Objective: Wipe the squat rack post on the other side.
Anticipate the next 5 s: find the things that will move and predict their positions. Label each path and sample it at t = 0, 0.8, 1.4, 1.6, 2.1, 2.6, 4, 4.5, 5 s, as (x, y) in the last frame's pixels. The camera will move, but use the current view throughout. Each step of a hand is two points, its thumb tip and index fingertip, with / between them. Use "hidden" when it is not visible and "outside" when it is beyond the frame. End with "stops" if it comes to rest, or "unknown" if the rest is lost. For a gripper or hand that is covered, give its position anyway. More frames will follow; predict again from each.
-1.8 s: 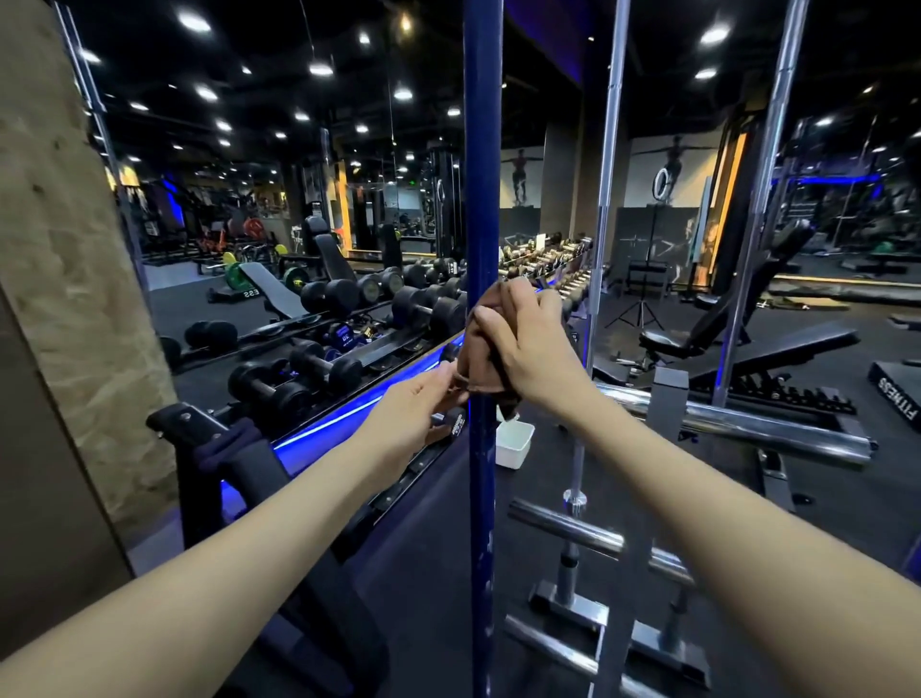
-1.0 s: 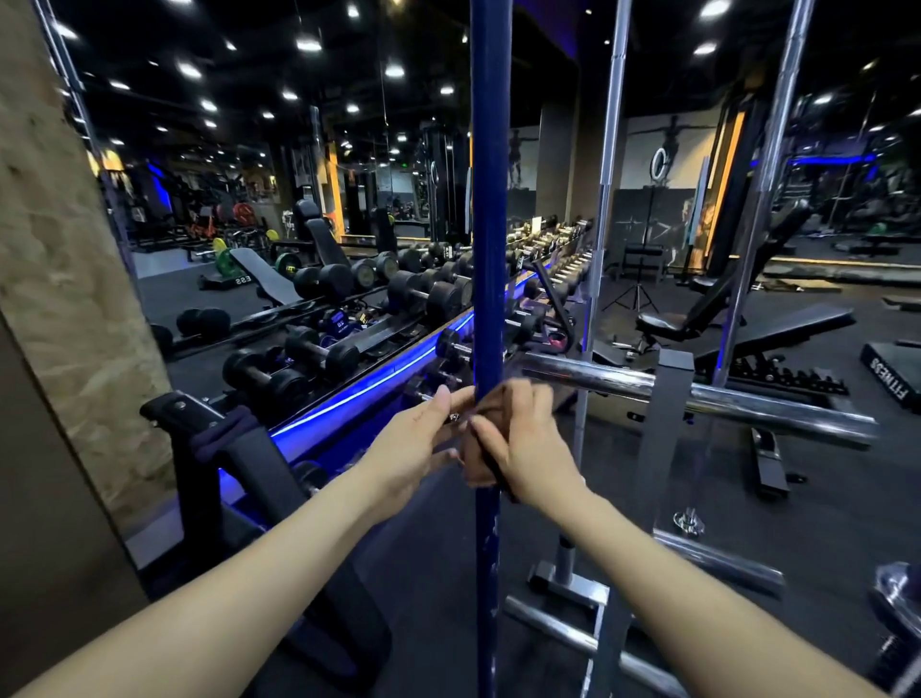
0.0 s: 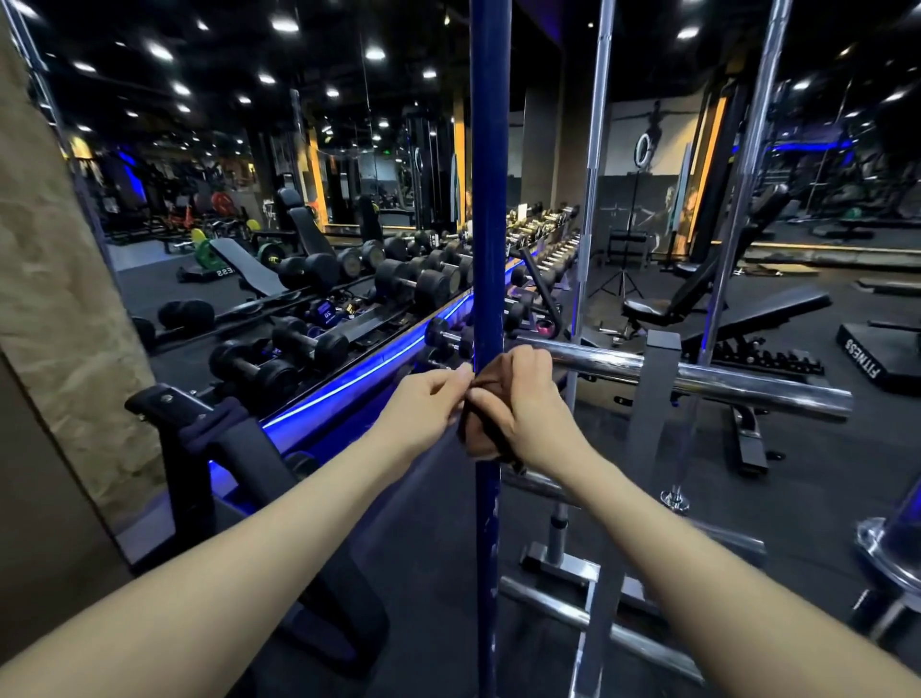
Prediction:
brown cleaning cloth: (488, 409) (482, 446) (478, 448) (487, 419) (492, 412) (485, 421) (476, 448) (478, 495) (478, 532)
left hand: (476, 358)/(475, 405) (463, 388)/(493, 393) (461, 388)/(497, 395) (469, 388)/(490, 413) (469, 410)/(478, 436) (467, 446)/(487, 453) (474, 552)/(497, 554) (479, 572)/(496, 561) (476, 591)/(492, 575)
right hand: (470, 391)/(500, 371) (472, 424)/(498, 400) (467, 430)/(491, 408) (468, 394)/(502, 378) (480, 383)/(498, 388) (456, 422)/(494, 383) (470, 445)/(491, 410) (470, 492)/(490, 460) (467, 529)/(490, 491)

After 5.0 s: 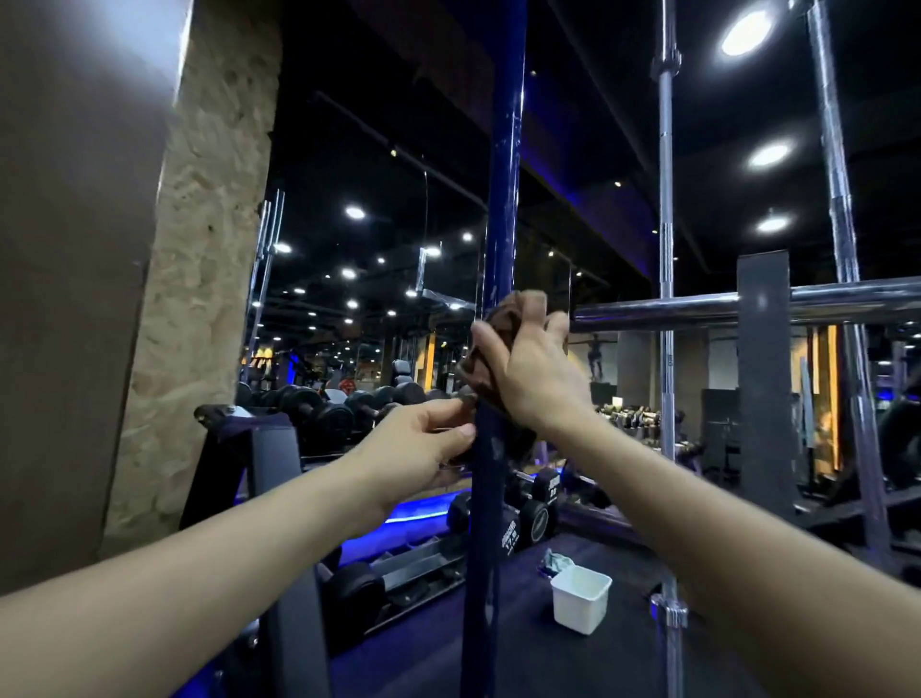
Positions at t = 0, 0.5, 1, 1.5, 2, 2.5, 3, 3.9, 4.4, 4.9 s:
brown cleaning cloth: (494, 360) (495, 416) (494, 411) (497, 397) (494, 414) (493, 406) (490, 416) (490, 396) stops
left hand: (477, 429)/(504, 406) (477, 474)/(501, 455) (497, 500)/(503, 467) (502, 505)/(507, 466) (495, 508)/(504, 484) (498, 507)/(496, 481) (500, 508)/(491, 491) (490, 534)/(483, 509) (494, 532)/(490, 508) (492, 529)/(486, 517)
right hand: (476, 312)/(515, 299) (472, 394)/(512, 373) (480, 380)/(512, 367) (481, 359)/(514, 350) (476, 386)/(514, 369) (476, 377)/(513, 362) (475, 389)/(516, 371) (485, 345)/(520, 333) stops

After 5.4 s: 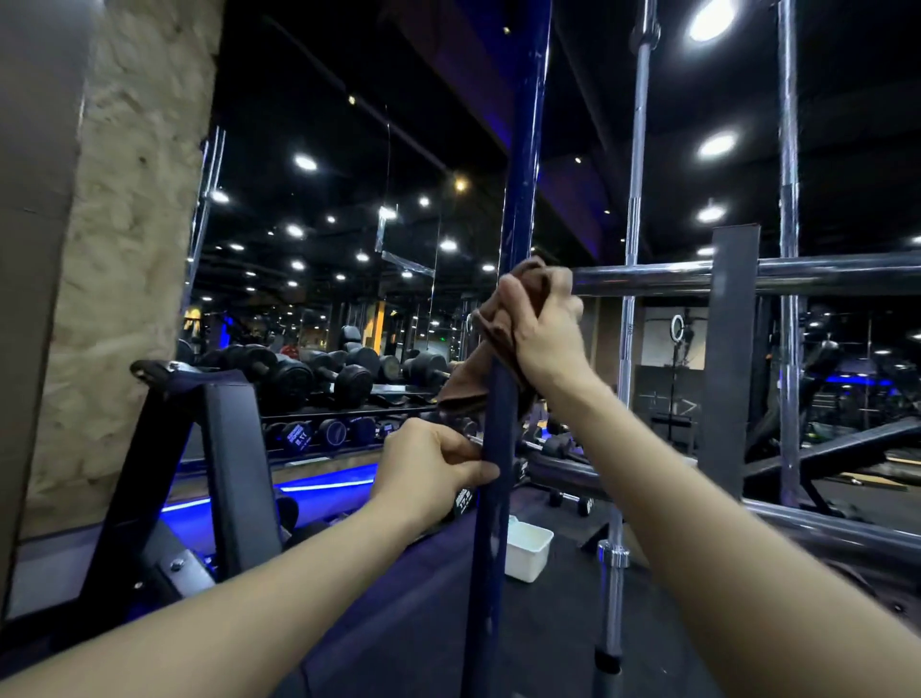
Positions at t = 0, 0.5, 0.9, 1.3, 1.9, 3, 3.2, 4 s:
brown cleaning cloth: (502, 332) (503, 330) (495, 477) (494, 464) (494, 540) (497, 582) (505, 494) (556, 642)
left hand: (498, 469)/(491, 458) (488, 465)/(490, 467) (460, 512)/(489, 526) (455, 497)/(482, 520) (450, 528)/(487, 560) (459, 565)/(492, 572) (460, 560)/(497, 576) (476, 548)/(497, 531)
right hand: (505, 275)/(527, 275) (500, 266)/(532, 266) (480, 442)/(518, 423) (479, 450)/(520, 419) (471, 520)/(511, 484) (482, 551)/(515, 515) (488, 452)/(517, 434) (534, 585)/(545, 546)

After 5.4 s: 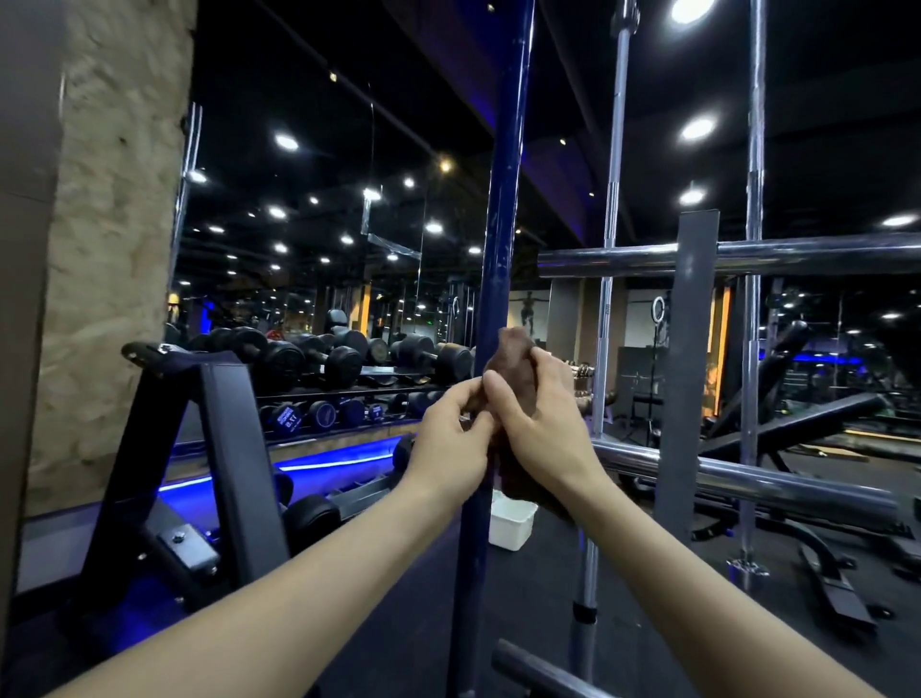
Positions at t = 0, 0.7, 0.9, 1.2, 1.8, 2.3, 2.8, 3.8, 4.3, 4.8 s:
brown cleaning cloth: (514, 396) (502, 367) (506, 291) (505, 377) (493, 400) (496, 411) (493, 411) (489, 502) (484, 589) (481, 598)
left hand: (494, 405)/(507, 385) (455, 398)/(482, 382) (458, 401)/(484, 386) (460, 416)/(485, 395) (454, 425)/(477, 402) (455, 475)/(476, 452) (452, 499)/(474, 481) (443, 573)/(467, 557) (440, 600)/(462, 573) (434, 637)/(455, 611)
right hand: (489, 371)/(517, 342) (468, 374)/(492, 325) (472, 306)/(493, 260) (462, 391)/(481, 341) (469, 403)/(502, 360) (476, 416)/(525, 378) (470, 414)/(523, 377) (459, 489)/(517, 449) (452, 571)/(497, 539) (456, 582)/(495, 566)

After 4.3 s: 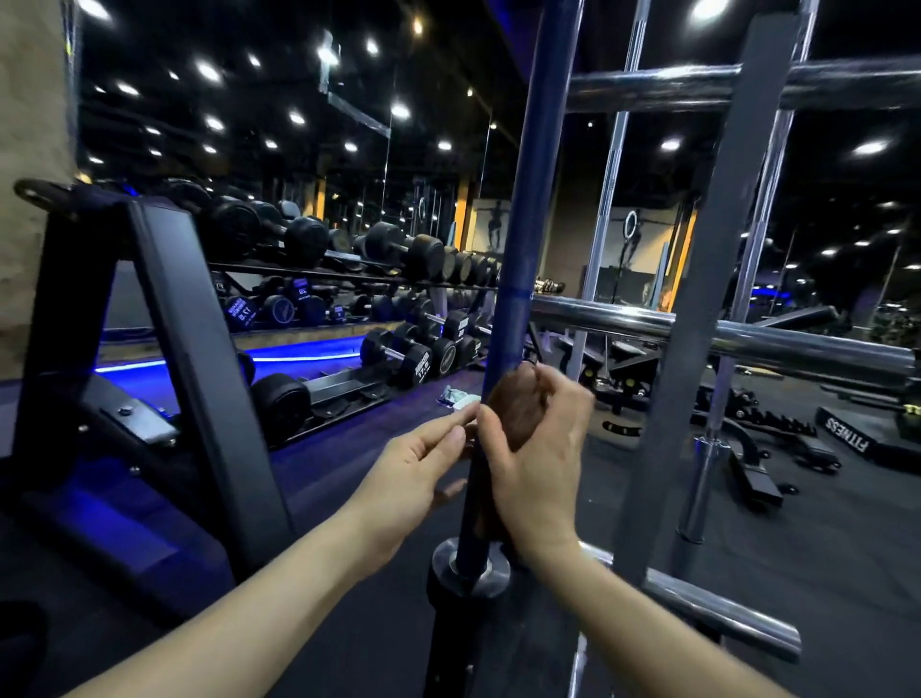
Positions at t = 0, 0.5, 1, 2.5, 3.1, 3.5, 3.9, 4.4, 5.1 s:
brown cleaning cloth: (515, 417) (509, 429) (500, 473) (525, 579) (529, 587) (526, 598) (516, 603) (524, 612) (426, 589)
left hand: (462, 431)/(488, 403) (456, 467)/(481, 440) (459, 493)/(470, 444) (464, 581)/(466, 500) (467, 579)/(462, 500) (466, 577)/(455, 496) (465, 578)/(458, 503) (465, 578)/(461, 502) (452, 519)/(407, 492)
right hand: (478, 399)/(530, 368) (481, 412)/(525, 396) (471, 468)/(511, 451) (475, 519)/(480, 518) (474, 516)/(504, 518) (468, 547)/(496, 541) (470, 548)/(494, 541) (476, 553)/(497, 547) (525, 523)/(496, 538)

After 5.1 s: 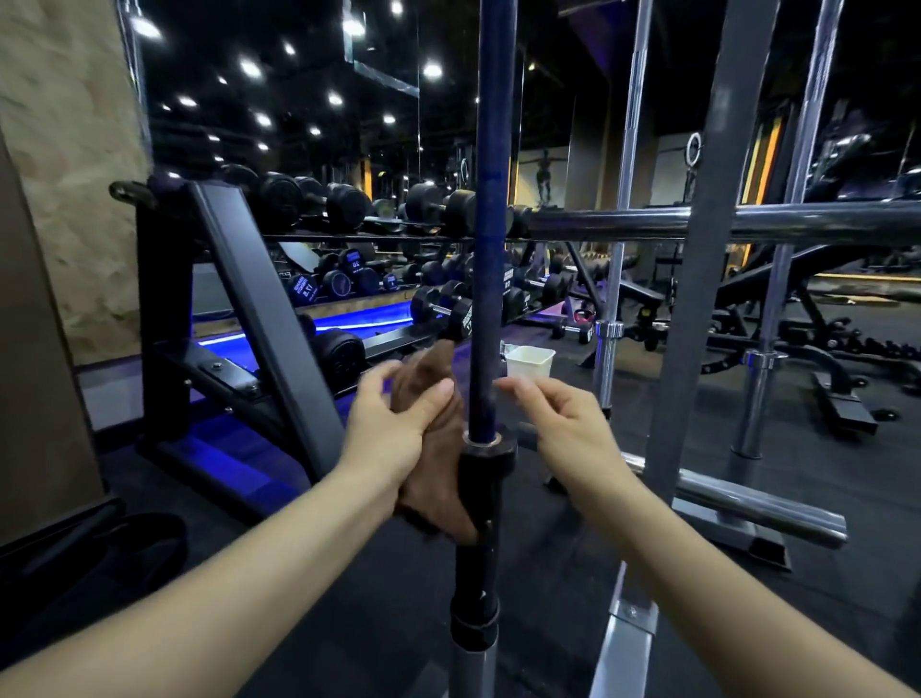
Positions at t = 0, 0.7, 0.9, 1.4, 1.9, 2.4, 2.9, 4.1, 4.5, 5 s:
brown cleaning cloth: (433, 439) (455, 424) (439, 454) (435, 489) (530, 450) (516, 440) (508, 430) (554, 461) (563, 478) (568, 519)
left hand: (448, 381)/(415, 368) (482, 404)/(464, 381) (473, 428)/(467, 401) (482, 455)/(476, 423) (496, 423)/(529, 399) (434, 428)/(451, 424) (468, 450)/(463, 423) (453, 473)/(462, 422) (440, 480)/(461, 418) (450, 498)/(458, 421)
right hand: (511, 380)/(487, 394) (502, 388)/(496, 429) (508, 384)/(502, 427) (503, 413)/(497, 439) (501, 430)/(507, 382) (490, 417)/(472, 402) (500, 414)/(483, 397) (524, 428)/(493, 420) (511, 429)/(496, 420) (515, 478)/(482, 471)

